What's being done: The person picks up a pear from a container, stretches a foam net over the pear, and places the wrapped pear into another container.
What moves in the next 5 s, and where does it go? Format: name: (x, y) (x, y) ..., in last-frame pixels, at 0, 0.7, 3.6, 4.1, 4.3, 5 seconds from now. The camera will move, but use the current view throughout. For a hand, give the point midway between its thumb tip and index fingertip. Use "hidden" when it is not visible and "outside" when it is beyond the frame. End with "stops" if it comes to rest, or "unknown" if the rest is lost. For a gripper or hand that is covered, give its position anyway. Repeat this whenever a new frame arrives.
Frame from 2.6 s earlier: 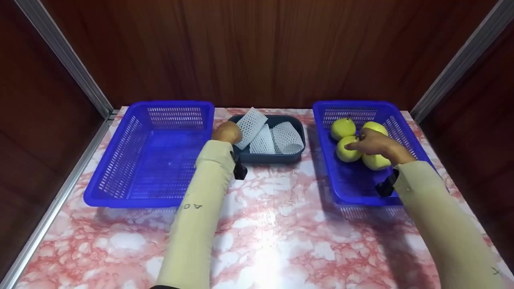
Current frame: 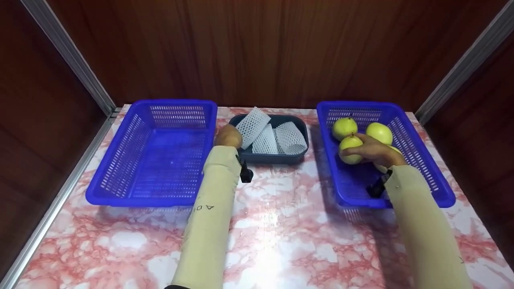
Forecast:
yellow-green pear: (351, 149) (354, 146) (279, 190) (275, 201) stops
right hand: (347, 145) (350, 139) (273, 187) (270, 197) stops

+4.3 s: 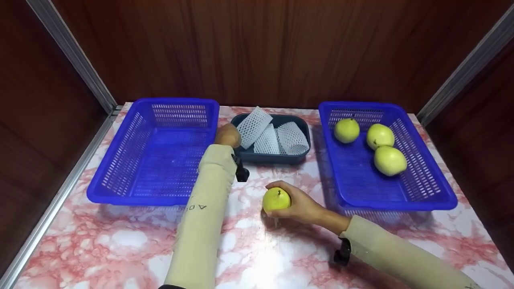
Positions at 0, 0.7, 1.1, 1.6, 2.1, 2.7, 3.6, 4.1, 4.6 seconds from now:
white foam net sleeve: (254, 127) (254, 127) (254, 127) (254, 127) (256, 126) (255, 127) (255, 118) (253, 110) (262, 102)
right hand: (271, 198) (270, 199) (270, 199) (270, 199) (271, 200) (271, 200) (276, 189) (286, 166) (297, 146)

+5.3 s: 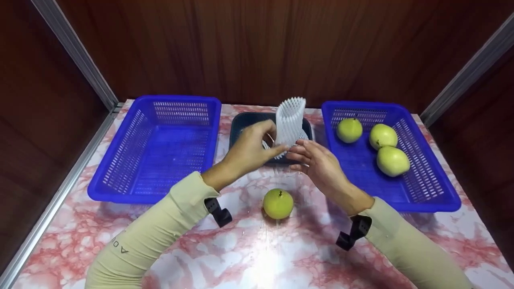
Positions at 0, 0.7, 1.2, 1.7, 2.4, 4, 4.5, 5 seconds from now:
white foam net sleeve: (289, 124) (293, 147) (298, 149) (299, 163) (305, 167) (296, 159) (293, 159) (285, 177)
left hand: (286, 142) (292, 157) (293, 163) (279, 151) (295, 154) (281, 150) (277, 148) (269, 167)
right hand: (303, 140) (302, 142) (303, 145) (308, 141) (303, 144) (304, 145) (302, 153) (297, 167)

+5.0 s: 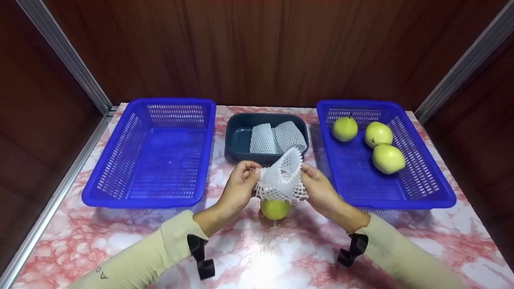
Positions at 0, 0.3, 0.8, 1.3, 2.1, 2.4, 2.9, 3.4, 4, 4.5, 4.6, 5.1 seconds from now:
yellow-green pear: (275, 206) (275, 206) (275, 206) (275, 206) (275, 206) (275, 205) (275, 204) (275, 204) (275, 203) (275, 199) (275, 199) (274, 195)
white foam net sleeve: (281, 178) (277, 187) (276, 197) (275, 198) (276, 195) (275, 195) (275, 201) (275, 202) (275, 202) (275, 198) (275, 198) (274, 193)
left hand: (264, 168) (261, 178) (265, 188) (264, 190) (271, 192) (276, 194) (275, 201) stops
right hand: (293, 168) (292, 178) (291, 185) (292, 188) (290, 185) (285, 192) (284, 200) (283, 201) (282, 200) (280, 198) (281, 198) (283, 195)

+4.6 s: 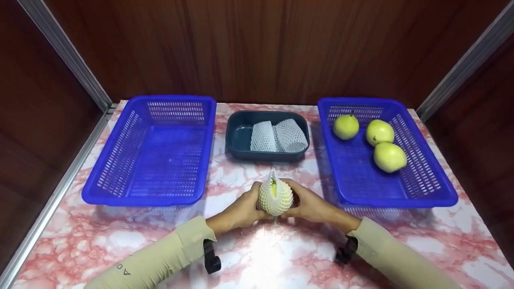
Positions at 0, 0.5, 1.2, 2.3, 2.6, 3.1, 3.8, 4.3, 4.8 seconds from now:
yellow-green pear: (275, 197) (275, 193) (276, 188) (276, 183) (278, 180) (280, 178) (279, 176) (278, 175) (275, 178)
white foam net sleeve: (275, 196) (275, 191) (276, 184) (276, 179) (278, 176) (280, 176) (279, 174) (278, 173) (275, 174)
left hand: (275, 201) (275, 199) (277, 187) (277, 175) (272, 171) stops
right hand: (281, 196) (284, 193) (286, 189) (289, 176) (295, 174) (292, 173) (295, 172) (294, 167) (287, 174)

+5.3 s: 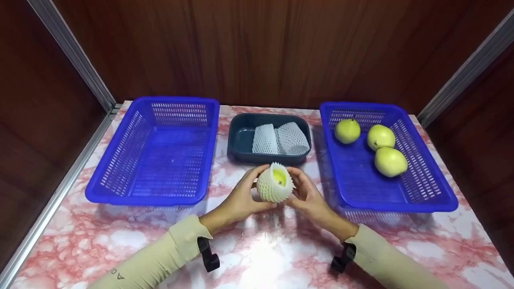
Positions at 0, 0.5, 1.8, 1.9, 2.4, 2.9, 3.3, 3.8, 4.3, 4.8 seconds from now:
yellow-green pear: (275, 184) (275, 185) (264, 175) (260, 170) (229, 141) (192, 111) (183, 105) (181, 118) (181, 130) (183, 133)
white foam net sleeve: (275, 183) (275, 185) (264, 171) (260, 166) (229, 135) (190, 106) (181, 101) (179, 114) (180, 126) (183, 129)
left hand: (277, 182) (279, 182) (267, 170) (263, 165) (233, 137) (194, 107) (185, 100) (182, 112) (182, 124) (184, 129)
right hand: (289, 183) (290, 183) (305, 170) (308, 168) (334, 157) (366, 138) (387, 131) (403, 128) (406, 130) (400, 132)

